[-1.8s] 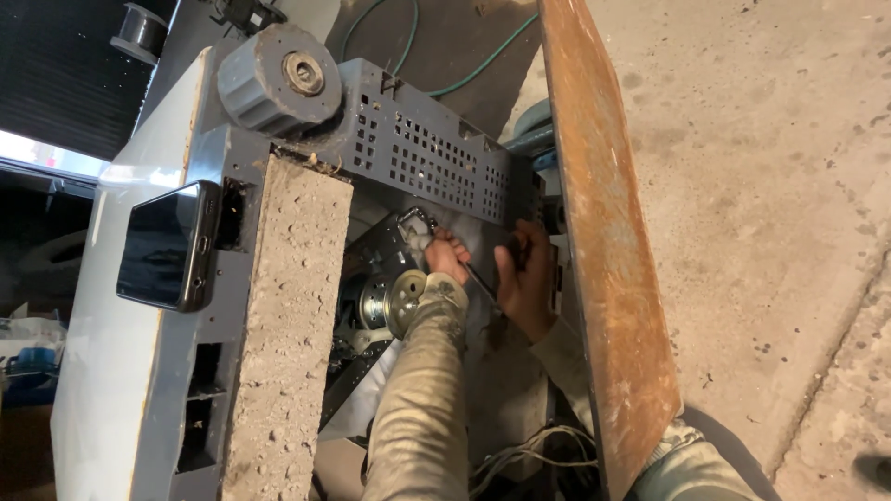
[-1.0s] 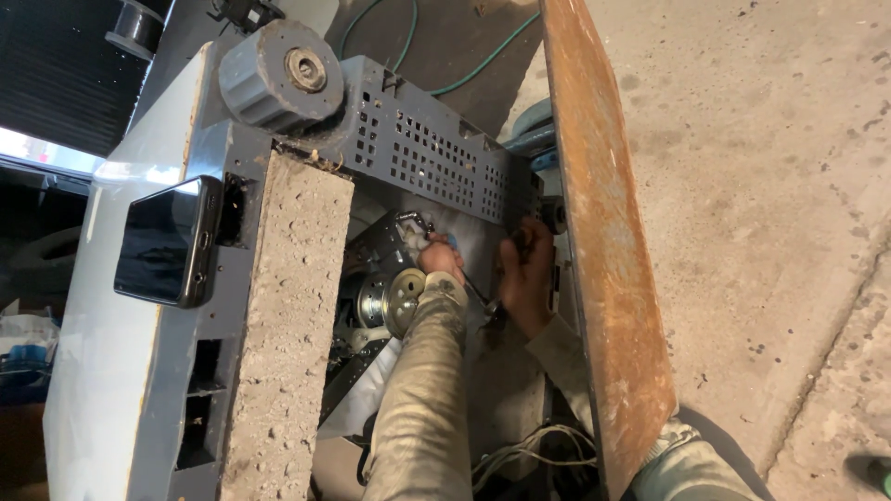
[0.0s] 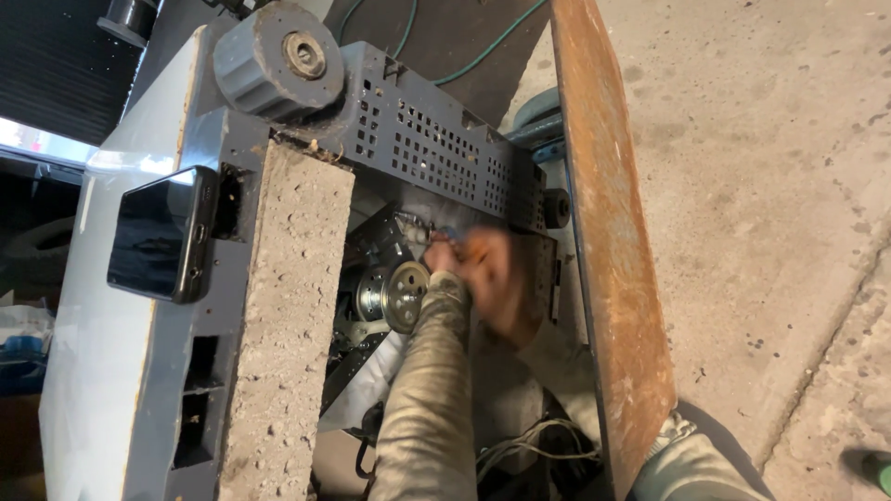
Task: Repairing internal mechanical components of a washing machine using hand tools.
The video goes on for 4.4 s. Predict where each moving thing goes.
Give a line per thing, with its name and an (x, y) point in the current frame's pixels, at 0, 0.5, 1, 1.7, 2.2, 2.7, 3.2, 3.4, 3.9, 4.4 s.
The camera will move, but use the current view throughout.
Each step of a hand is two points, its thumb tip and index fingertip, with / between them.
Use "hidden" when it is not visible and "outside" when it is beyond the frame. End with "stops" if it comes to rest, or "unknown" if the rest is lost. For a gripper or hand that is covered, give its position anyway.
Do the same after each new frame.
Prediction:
ratchet wrench with orange-black handle and extension bar: (472, 260) (455, 292) (495, 281) (501, 276) (505, 277) (507, 265) (509, 253) (505, 249) (498, 251) (496, 241)
left hand: (430, 232)/(435, 230) (434, 231)/(440, 234) (427, 227)/(435, 238) (434, 227)/(438, 231) (438, 225)/(441, 229) (435, 210)/(440, 216) (437, 209)/(441, 208) (445, 207)/(449, 203) (447, 231)/(445, 223) (440, 217)/(436, 205)
right hand: (468, 257)/(469, 229) (440, 302)/(442, 279) (445, 356)/(434, 341) (485, 321)/(499, 300) (501, 288)/(520, 261) (502, 270)/(516, 245) (511, 243)/(508, 247) (524, 223)/(510, 230) (488, 255)/(505, 244) (491, 239)/(512, 254)

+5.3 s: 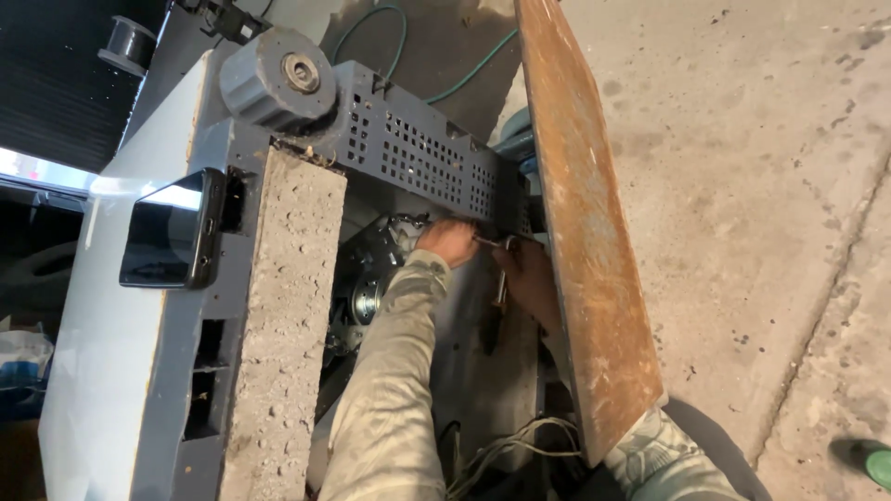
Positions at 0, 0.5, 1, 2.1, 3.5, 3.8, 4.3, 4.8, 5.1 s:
left hand: (472, 237)/(466, 234) (475, 244)/(468, 246) (469, 235)/(467, 225) (470, 237)/(467, 234) (468, 230)/(469, 212) (470, 237)/(467, 230) (469, 238)/(466, 227) (484, 251)/(489, 234) (475, 240)/(468, 235)
right hand: (501, 245)/(501, 250) (507, 236)/(485, 244) (488, 253)/(499, 231) (488, 256)/(505, 249) (486, 253)/(485, 244) (486, 246)/(476, 254) (476, 261)/(475, 250) (508, 234)/(498, 238) (495, 250)/(499, 243)

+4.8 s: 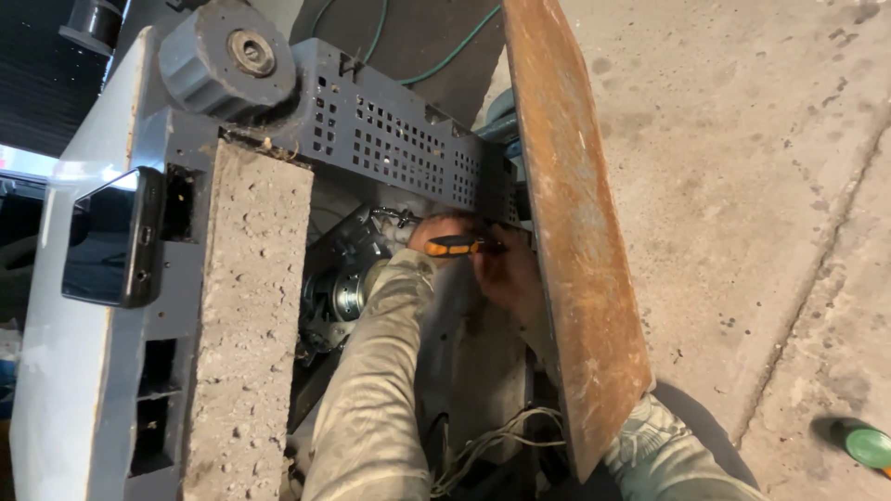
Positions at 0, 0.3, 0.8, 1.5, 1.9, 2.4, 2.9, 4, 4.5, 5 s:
ratchet wrench with orange-black handle and extension bar: (477, 244) (491, 240) (476, 246) (483, 252) (470, 233) (481, 245) (457, 272) (459, 237) (451, 293) (463, 232)
left hand: (475, 242)/(480, 224) (466, 230)/(459, 226) (473, 236)/(476, 233) (460, 239)/(458, 231) (468, 248)/(460, 235) (455, 245)/(452, 244) (459, 244)/(454, 236) (458, 250)/(456, 239) (462, 247)/(458, 247) (458, 234)/(458, 221)
right hand: (499, 224)/(489, 228) (486, 241)/(490, 234) (501, 225)/(487, 227) (484, 293)/(481, 273) (460, 251)/(480, 243) (473, 246)/(486, 244) (468, 278)/(458, 266) (434, 258)/(455, 252) (441, 335)/(449, 289) (449, 246)/(457, 246)

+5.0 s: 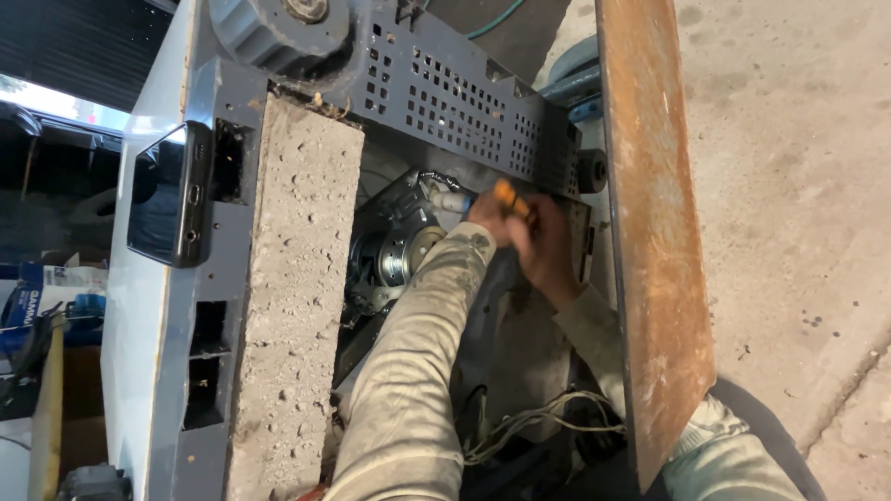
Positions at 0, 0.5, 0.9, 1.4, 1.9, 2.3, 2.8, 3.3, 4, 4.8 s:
ratchet wrench with orange-black handle and extension bar: (519, 210) (503, 266) (509, 234) (501, 260) (498, 249) (508, 280) (503, 272) (504, 260) (510, 206) (500, 216)
left hand: (513, 212)/(514, 198) (518, 221)/(515, 220) (518, 231)/(518, 223) (517, 232)/(514, 225) (514, 224)/(511, 222) (520, 218)/(514, 221) (515, 220)/(513, 221) (522, 219)/(519, 216) (521, 231)/(522, 209) (499, 235)/(491, 228)
right hand: (508, 224)/(515, 224) (481, 300)/(499, 266) (506, 248)/(510, 244) (478, 286)/(496, 259) (483, 264)/(494, 243) (496, 309)/(501, 284) (492, 295)/(500, 269) (493, 273)/(505, 250) (498, 217)/(510, 212) (494, 238)/(499, 231)

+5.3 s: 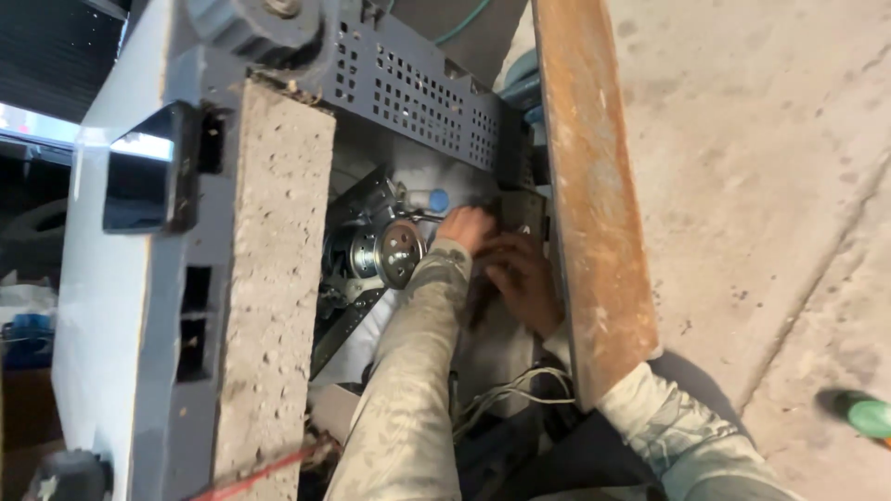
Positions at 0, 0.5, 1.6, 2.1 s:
ratchet wrench with orange-black handle and extension bar: (498, 239) (503, 228) (552, 459) (476, 383)
left hand: (491, 232)/(486, 227) (549, 248)/(553, 232) outside outside
right hand: (483, 274)/(486, 256) (541, 270)/(546, 297) (542, 481)/(555, 442) (447, 382)/(467, 355)

